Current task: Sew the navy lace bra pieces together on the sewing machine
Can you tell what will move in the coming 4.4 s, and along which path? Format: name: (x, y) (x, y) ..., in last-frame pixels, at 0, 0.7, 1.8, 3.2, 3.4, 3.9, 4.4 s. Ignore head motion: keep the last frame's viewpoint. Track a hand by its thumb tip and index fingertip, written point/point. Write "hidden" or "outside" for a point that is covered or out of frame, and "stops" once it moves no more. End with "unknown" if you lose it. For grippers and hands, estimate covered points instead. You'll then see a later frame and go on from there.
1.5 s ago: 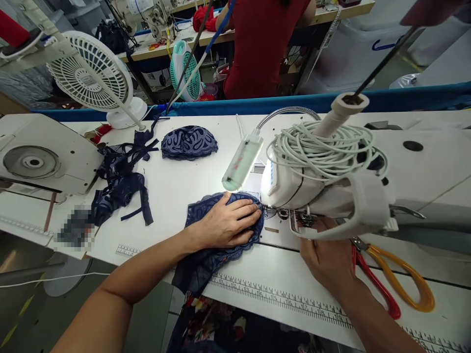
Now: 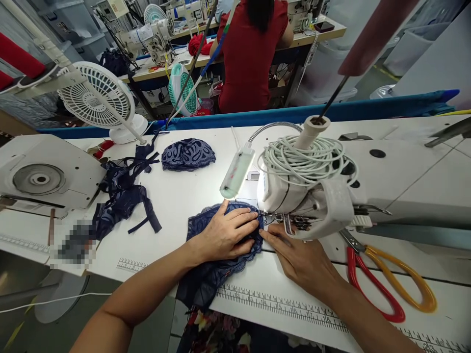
navy lace bra: (217, 253) (218, 251) (212, 266) (265, 268) (267, 264) (274, 270) (272, 275)
left hand: (253, 239)/(261, 225) (252, 228)/(257, 220) (198, 237)/(204, 237) (239, 249)/(245, 238) (247, 267)/(260, 264) (269, 256)/(275, 250) (267, 258)/(265, 258)

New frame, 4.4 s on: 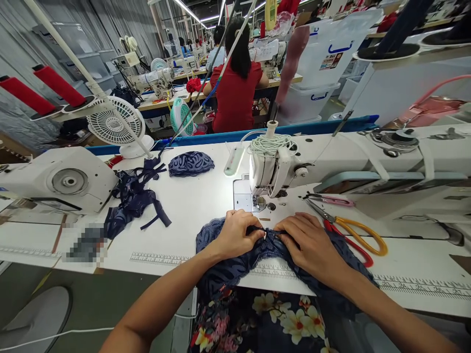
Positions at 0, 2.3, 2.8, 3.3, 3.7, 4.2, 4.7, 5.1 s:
navy lace bra: (268, 243) (245, 284) (245, 288) (245, 285) (245, 286) (244, 284) (239, 289) (239, 288)
red and yellow scissors: (344, 229) hidden (286, 273) (290, 274) (303, 273) (299, 275) (315, 276) (314, 276)
left hand: (263, 232)/(262, 232) (252, 238)/(251, 239) (252, 238)/(249, 241) (253, 236)/(250, 241) (259, 242)/(255, 247) (257, 240)/(253, 248) (260, 258)/(259, 261) (262, 262)/(262, 266)

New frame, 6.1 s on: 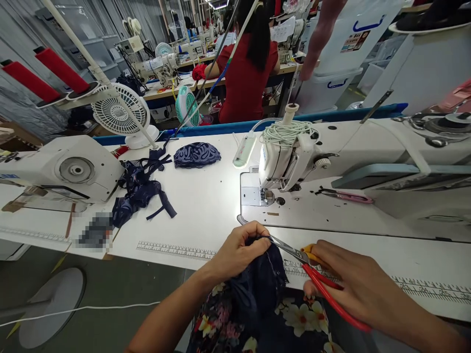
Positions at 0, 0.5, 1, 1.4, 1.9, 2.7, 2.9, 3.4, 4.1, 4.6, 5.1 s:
navy lace bra: (259, 279) (261, 281) (237, 277) (245, 281) (242, 281) (273, 235) (281, 232) (275, 234) (274, 232) (275, 229) (274, 236)
red and yellow scissors: (316, 272) (312, 270) (306, 239) (302, 218) (341, 212) (375, 218) stops
left hand: (273, 237)/(267, 244) (268, 235)/(265, 242) (234, 221)/(235, 224) (239, 218)/(239, 222) (235, 217)/(233, 219) (232, 213)/(240, 196) (281, 271)/(283, 234) (285, 284)/(283, 245) (287, 282)/(281, 239) (281, 252)/(277, 228) (286, 272)/(280, 239)
right hand: (306, 274)/(308, 265) (300, 271)/(317, 278) unknown

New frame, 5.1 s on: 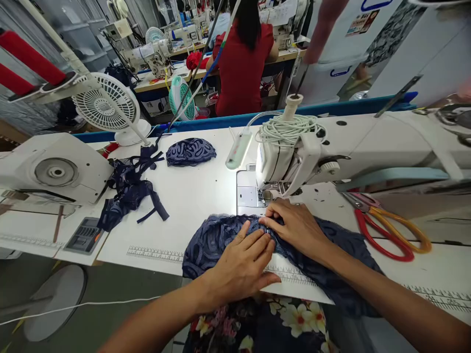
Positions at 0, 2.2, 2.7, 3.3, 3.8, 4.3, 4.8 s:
navy lace bra cup piece: (191, 151) (191, 151) (191, 151) (191, 151) (192, 151) (189, 148) (223, 198)

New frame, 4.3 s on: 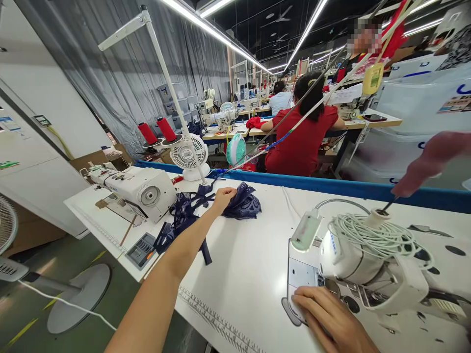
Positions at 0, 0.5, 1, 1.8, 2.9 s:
navy lace bra cup piece: (241, 199) (275, 269) (272, 273) (271, 272) (285, 257)
left hand: (237, 187)/(236, 184) (287, 283)/(285, 285) (299, 312)/(308, 303) (296, 296)/(307, 288) (303, 287)/(318, 285)
right hand: (305, 313)/(293, 299) (331, 309)/(319, 301) (345, 343)/(323, 317) (307, 306)/(309, 313) (334, 325)/(322, 304)

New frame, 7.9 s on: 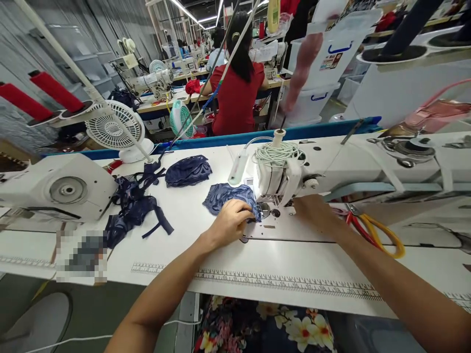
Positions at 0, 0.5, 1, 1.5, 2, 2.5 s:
left hand: (242, 217)/(256, 219) (237, 221)/(250, 223) (241, 224)/(249, 217) (261, 219)/(258, 223) (260, 218)/(256, 225) (249, 210)/(250, 216)

